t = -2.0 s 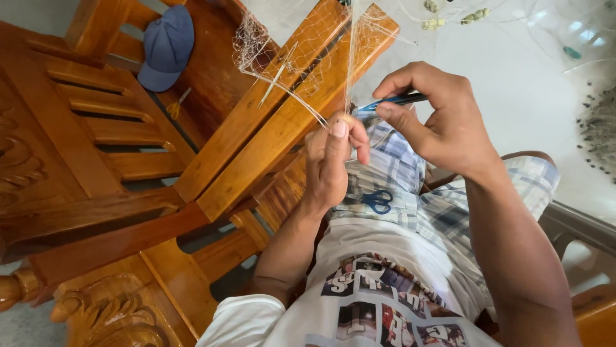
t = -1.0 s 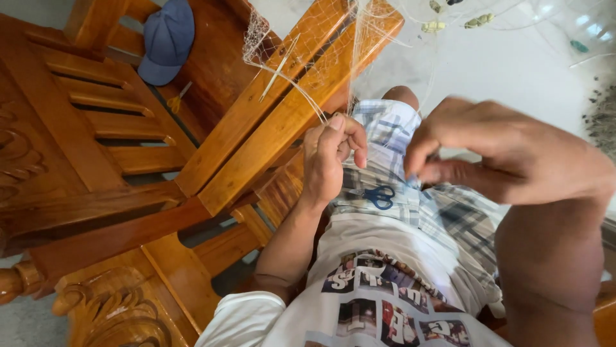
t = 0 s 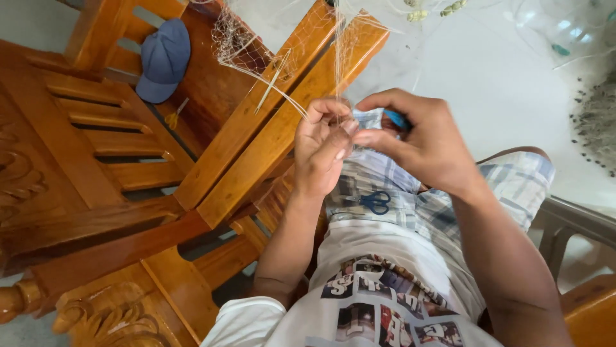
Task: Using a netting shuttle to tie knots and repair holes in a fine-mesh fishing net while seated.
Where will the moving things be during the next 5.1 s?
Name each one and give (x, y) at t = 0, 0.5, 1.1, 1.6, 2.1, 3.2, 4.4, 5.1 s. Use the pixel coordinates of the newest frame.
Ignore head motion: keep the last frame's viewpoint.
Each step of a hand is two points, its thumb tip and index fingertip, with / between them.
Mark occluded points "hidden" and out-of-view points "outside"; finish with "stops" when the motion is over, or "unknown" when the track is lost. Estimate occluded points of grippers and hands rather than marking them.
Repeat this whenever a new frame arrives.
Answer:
blue netting shuttle: (396, 120) (402, 113) (402, 168) (372, 122) (375, 122) (390, 80) (432, 146) (372, 128)
fine-mesh fishing net: (298, 58) (304, 57) (303, 62) (299, 66) (298, 64) (279, 67) (275, 68) (277, 73)
left hand: (352, 127)/(343, 116) (351, 131)/(350, 114) (355, 136)/(354, 144) (340, 128)/(358, 147) (339, 122)/(357, 131) (331, 129)/(341, 118) (329, 130)/(347, 125) (337, 149)/(338, 139)
right hand: (356, 141)/(357, 111) (361, 124)/(363, 121) (366, 188)/(361, 145) (370, 121)/(377, 120) (369, 133)/(355, 105) (336, 72)/(346, 70) (389, 168)/(376, 157) (383, 144)/(356, 150)

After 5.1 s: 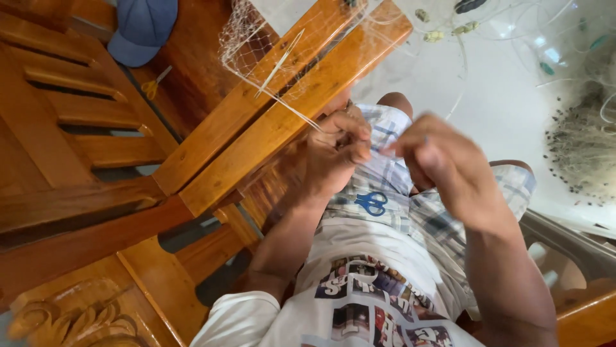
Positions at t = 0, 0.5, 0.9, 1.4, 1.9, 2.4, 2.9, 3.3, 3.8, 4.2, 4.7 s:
blue netting shuttle: (414, 136) (371, 118) (391, 86) (385, 98) (431, 89) (466, 82) (465, 91) (440, 115) (412, 142) (474, 109) (459, 130)
fine-mesh fishing net: (308, 58) (304, 51) (310, 36) (311, 47) (309, 45) (315, 42) (320, 41) (319, 29) (318, 29) (316, 33) (319, 41)
left hand: (366, 154)/(364, 141) (347, 140)/(361, 130) (356, 88)/(360, 119) (369, 90)/(393, 96) (370, 103)/(383, 105) (363, 118)/(377, 119) (361, 117)/(372, 122) (343, 117)/(354, 113) (350, 133)/(349, 126) (366, 105)/(330, 113) (383, 134)/(352, 128)
right hand: (426, 157)/(388, 158) (379, 121)/(359, 100) (385, 90)/(372, 72) (385, 156)/(390, 169) (395, 116)/(412, 67) (401, 87)/(416, 82) (401, 95)/(412, 94) (376, 72)/(415, 42) (406, 91)/(397, 89) (393, 103)/(389, 110) (434, 128)/(458, 85)

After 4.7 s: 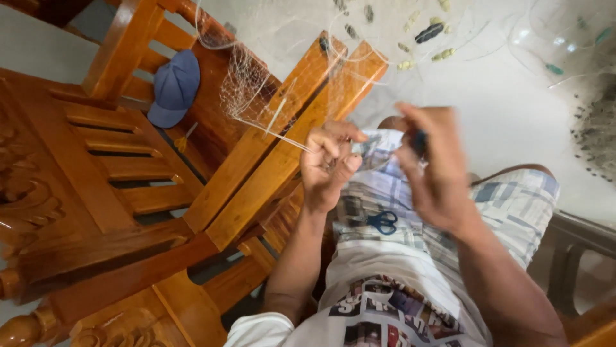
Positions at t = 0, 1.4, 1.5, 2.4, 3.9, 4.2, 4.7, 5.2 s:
blue netting shuttle: (419, 142) (356, 228) (367, 238) (410, 211) (406, 198) (404, 225) (428, 214) (477, 232)
fine-mesh fishing net: (294, 89) (304, 88) (306, 90) (306, 100) (313, 95) (312, 97) (303, 94) (301, 89)
left hand: (359, 154)/(333, 153) (363, 185)/(344, 161) (361, 185)/(348, 164) (357, 182)/(363, 173) (362, 168)/(361, 164) (361, 172)/(361, 169) (364, 160)/(344, 171) (362, 149)/(334, 154)
right hand: (400, 143)/(407, 106) (344, 275)/(355, 285) (384, 293)/(393, 284) (431, 195)/(421, 175) (395, 166)/(401, 178) (390, 180)/(385, 177) (386, 199)/(379, 189) (447, 224)/(421, 217)

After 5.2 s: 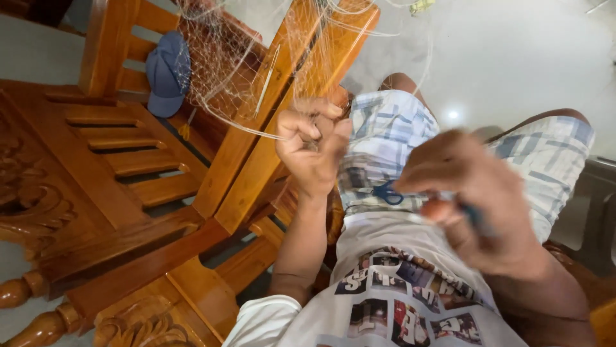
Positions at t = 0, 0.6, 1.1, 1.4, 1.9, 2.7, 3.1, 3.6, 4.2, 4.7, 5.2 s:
blue netting shuttle: (469, 212) (378, 45) (408, 75) (397, 107) (382, 153) (393, 153) (408, 167) (439, 173) (364, 120) (365, 95) (335, 56)
fine-mesh fishing net: (265, 63) (255, 32) (232, 30) (248, 39) (246, 60) (269, 49) (275, 38) (261, 50) (259, 59) (259, 46) (250, 20)
left hand: (344, 122)/(312, 132) (316, 69)/(301, 84) (288, 62)/(276, 83) (307, 107)/(298, 104) (323, 134)/(297, 139) (348, 115)/(318, 117) (328, 101)/(321, 111) (330, 106)/(316, 127) (320, 115)/(318, 138) (318, 94)/(322, 115) (322, 60)/(324, 84)
right hand: (432, 205)/(406, 197) (354, 34)/(363, 40) (385, 77)/(366, 82) (334, 69)/(355, 40) (358, 125)/(352, 118) (378, 122)/(372, 121) (398, 136)/(382, 132) (393, 167)/(380, 164) (354, 114)/(350, 106) (364, 82)/(359, 81) (372, 51)/(331, 43)

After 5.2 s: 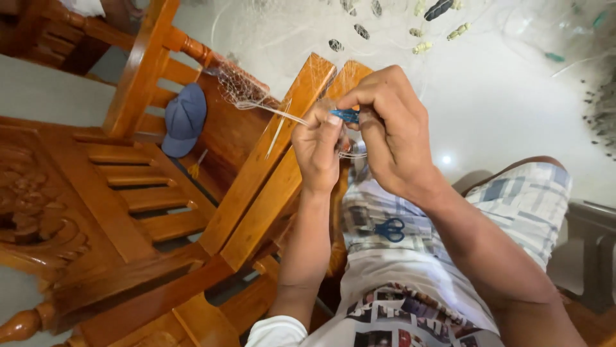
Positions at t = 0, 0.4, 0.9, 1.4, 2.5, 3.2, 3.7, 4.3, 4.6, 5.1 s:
blue netting shuttle: (347, 116) (381, 139) (427, 171) (490, 290) (359, 202) (345, 184) (326, 200) (321, 212) (321, 212) (320, 200)
fine-mesh fishing net: (279, 87) (278, 91) (296, 104) (294, 116) (293, 113) (300, 106) (273, 122) (271, 135) (271, 131) (270, 113)
small blue-handled scissors: (386, 229) (386, 229) (386, 229) (386, 229) hidden hidden hidden (394, 177) (406, 180) (380, 169)
left hand: (334, 117)/(335, 134) (344, 113)/(349, 131) (333, 142)/(349, 148) (336, 173)/(347, 185) (345, 206)/(334, 171) (335, 169)/(351, 169) (302, 189)/(319, 189) (298, 195)/(312, 196) (297, 185)/(311, 189) (292, 168)/(304, 171)
right hand: (376, 113)/(345, 107) (345, 97)/(338, 97) (441, 178)/(413, 167) (414, 192)/(406, 176) (373, 191)/(360, 190) (350, 201)/(363, 185) (377, 227)/(375, 218) (406, 188)/(390, 174) (394, 161)/(389, 157) (348, 163)/(347, 162)

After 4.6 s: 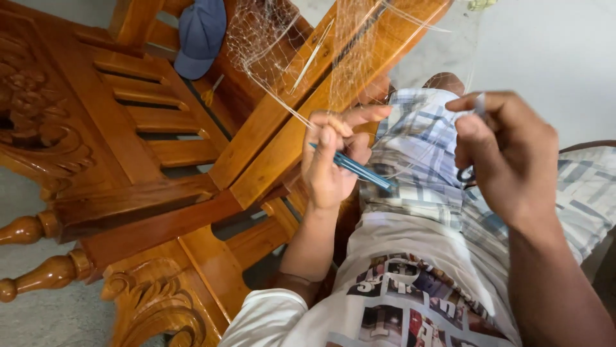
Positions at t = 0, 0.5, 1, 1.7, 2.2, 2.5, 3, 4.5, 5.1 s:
blue netting shuttle: (353, 167) (353, 152) (361, 152) (364, 165) (364, 166) (365, 169) (384, 156) (382, 182) (373, 187)
fine-mesh fishing net: (308, 53) (310, 27) (320, 33) (326, 62) (321, 49) (317, 48) (336, 33) (328, 79) (331, 78)
small blue-handled scissors: (472, 145) (439, 126) (477, 126) (447, 131) (436, 115) (458, 134) (483, 129) hidden hidden
left hand: (330, 130)/(345, 137) (326, 107)/(339, 114) (349, 126)/(361, 132) (352, 149)/(366, 144) (351, 141)/(365, 141) (350, 135)/(362, 140) (368, 124)/(385, 125) (369, 176)/(381, 170) (373, 173)/(396, 158)
right hand: (462, 117)/(451, 112) (398, 111)/(396, 111) (484, 107)/(462, 104) (399, 135)/(396, 120) (402, 119)/(394, 99) (406, 139)/(406, 120) (416, 119)/(420, 108) (435, 131)/(415, 111) (441, 175)/(439, 156)

